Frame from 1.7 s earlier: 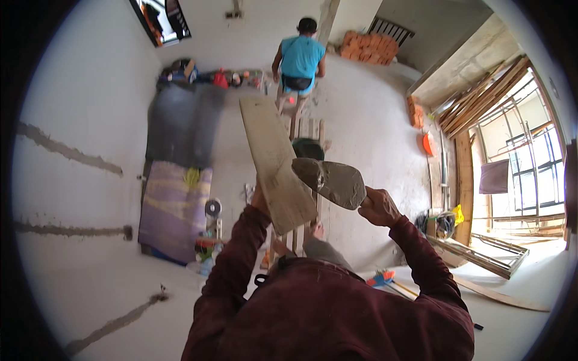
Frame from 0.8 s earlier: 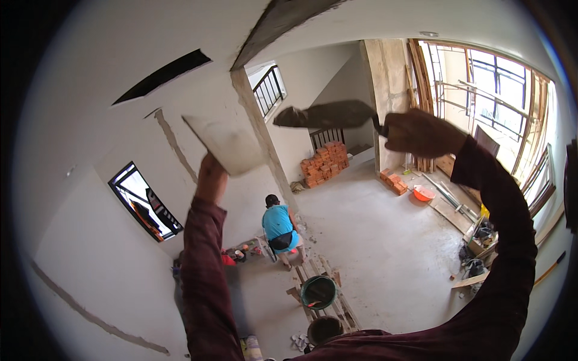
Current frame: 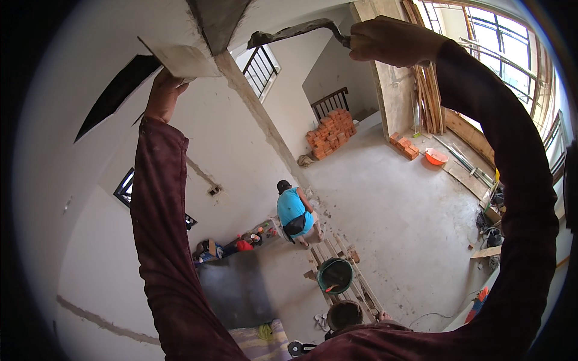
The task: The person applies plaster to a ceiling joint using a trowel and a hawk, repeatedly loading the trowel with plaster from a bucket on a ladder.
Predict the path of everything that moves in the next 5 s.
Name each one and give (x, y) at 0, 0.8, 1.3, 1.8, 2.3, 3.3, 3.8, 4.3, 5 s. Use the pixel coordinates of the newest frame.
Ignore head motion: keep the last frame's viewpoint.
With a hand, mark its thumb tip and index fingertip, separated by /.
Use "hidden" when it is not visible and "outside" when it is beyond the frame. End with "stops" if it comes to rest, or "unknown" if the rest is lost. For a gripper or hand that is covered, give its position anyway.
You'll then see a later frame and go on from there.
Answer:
pointed steel trowel with wooden handle: (303, 29) (256, 17) (243, 21) (235, 20) (228, 19) (221, 19) (218, 19) (221, 10) outside
flat rectangular plastering hawk: (182, 59) (193, 50) (186, 46) (187, 39) stops
left hand: (182, 68)/(186, 59) (185, 56)/(191, 54) (188, 49)/(191, 46) (187, 47)/(186, 43) (185, 46)/(186, 41) (184, 46)/(184, 39) (185, 42)/(184, 38) (188, 41)/(186, 36) (187, 39)/(189, 36)
right hand: (353, 51)/(364, 47) (294, 35)/(306, 33) (282, 31)/(289, 29) (267, 29)/(276, 25) (262, 24)/(271, 23) (246, 16)/(255, 15) (249, 12)/(258, 12) (255, 3)/(269, 3) outside

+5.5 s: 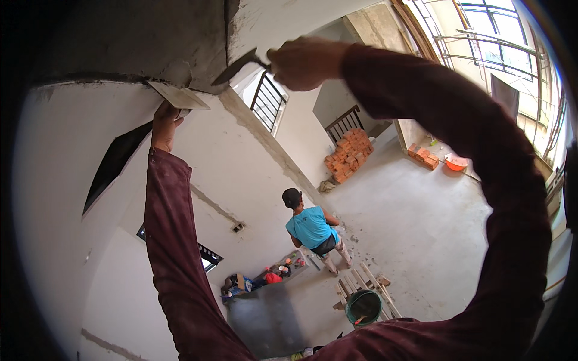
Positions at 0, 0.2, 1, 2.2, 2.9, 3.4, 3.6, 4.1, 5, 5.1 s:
pointed steel trowel with wooden handle: (240, 64) (222, 77) (201, 72) (216, 78) (210, 74) (213, 71) (208, 63) (162, 72) (213, 71) (209, 73)
flat rectangular plastering hawk: (179, 96) (178, 98) (185, 95) (179, 101) (175, 97) (175, 99) (178, 96) (183, 82) (170, 99) (168, 102)
right hand: (278, 77)/(289, 71) (256, 89)/(257, 84) (236, 66)/(256, 64) (253, 97)/(260, 97) (240, 86)/(248, 83) (244, 82)/(251, 74) (249, 71)/(252, 66) (243, 44)/(269, 38) (244, 69)/(249, 69) (242, 69)/(246, 70)

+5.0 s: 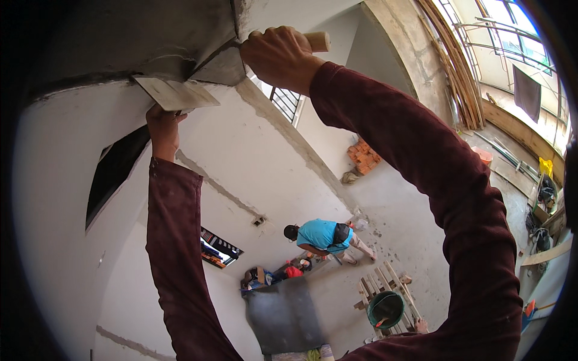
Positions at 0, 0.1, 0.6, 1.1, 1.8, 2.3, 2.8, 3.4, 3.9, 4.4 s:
pointed steel trowel with wooden handle: (221, 60) (216, 62) (239, 48) (215, 27) (219, 46) (199, 54) (211, 44) (223, 55) (209, 57) (202, 57)
flat rectangular plastering hawk: (177, 94) (175, 97) (182, 90) (187, 86) (189, 88) (182, 91) (186, 90) (183, 87) stops
left hand: (176, 102)/(177, 95) (172, 102)/(174, 95) (172, 102)/(175, 96) (181, 96)/(185, 87) (182, 95)/(188, 88) (176, 99)/(183, 88) (179, 99)/(184, 88) (178, 100)/(182, 87) stops
right hand: (259, 56)/(264, 56) (256, 55)/(261, 56) (273, 54)/(277, 41) (262, 26)/(263, 13) (274, 59)/(274, 55) (237, 67)/(241, 67) (263, 51)/(269, 56) (266, 62)/(269, 64) (250, 68)/(253, 66) (242, 73)/(245, 73)

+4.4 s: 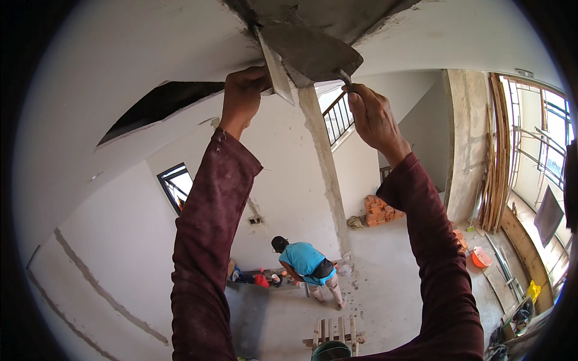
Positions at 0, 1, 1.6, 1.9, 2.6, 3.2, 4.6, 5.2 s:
pointed steel trowel with wooden handle: (321, 54) (347, 40) (338, 5) (296, 47) (278, 87) (260, 88) (208, 87) (293, 81)
flat rectangular plastering hawk: (275, 69) (273, 67) (259, 72) (247, 70) (214, 97) (201, 105) (226, 99) (224, 100)
left hand: (266, 81)/(275, 69) (266, 73)/(268, 71) (249, 79)/(252, 80) (242, 78)/(247, 82) (210, 97)/(215, 99) (202, 108)/(200, 107) (219, 101)/(218, 92) (219, 106)/(217, 92)
right hand: (351, 96)/(351, 96) (408, 93)/(423, 73) (436, 117)/(461, 101) (357, 107)/(369, 109) (312, 115)/(322, 113) (295, 114)/(305, 103) (342, 127)/(390, 118) (333, 99)/(341, 87)

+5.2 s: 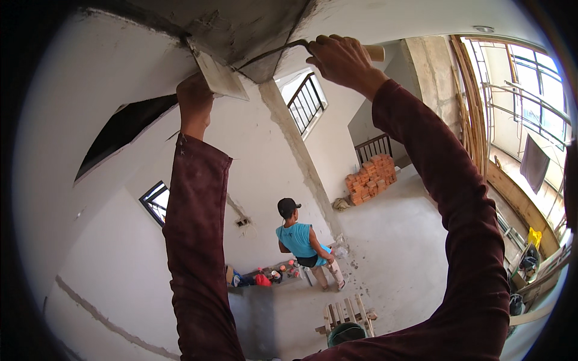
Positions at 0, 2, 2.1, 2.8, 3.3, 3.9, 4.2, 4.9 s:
pointed steel trowel with wooden handle: (278, 50) (243, 50) (241, 49) (281, 72) (258, 57) (245, 37) (239, 17) (238, 41)
flat rectangular plastering hawk: (219, 74) (209, 80) (208, 80) (204, 82) (206, 81) (213, 82) (210, 83) (202, 85)
left hand: (215, 79)/(211, 69) (206, 81)/(207, 79) (207, 81)/(207, 79) (204, 84)/(204, 78) (204, 87)/(201, 77) (209, 81)/(205, 75) (209, 82)/(204, 74) (202, 82)/(197, 75)
right hand: (312, 58)/(316, 49) (279, 73)/(275, 73) (276, 72)/(273, 72) (309, 92)/(318, 87) (285, 72)/(296, 65) (297, 39)/(304, 36) (318, 36)/(339, 32) (286, 64)/(291, 62)

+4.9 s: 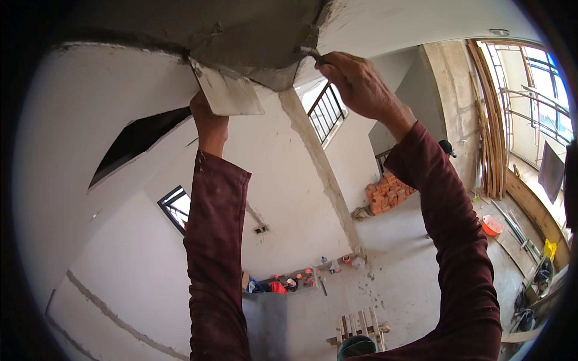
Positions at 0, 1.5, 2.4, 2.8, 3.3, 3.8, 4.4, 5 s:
pointed steel trowel with wooden handle: (269, 43) (272, 42) (281, 63) (305, 66) (281, 65) (279, 53) (295, 2) (465, 188)
right hand: (322, 70)/(326, 69) (326, 47)/(340, 40) (326, 70)/(328, 71) (355, 92)/(358, 91) (320, 81)/(323, 79) (338, 78)/(340, 74) (410, 60)/(423, 39) (480, 232)/(483, 229)

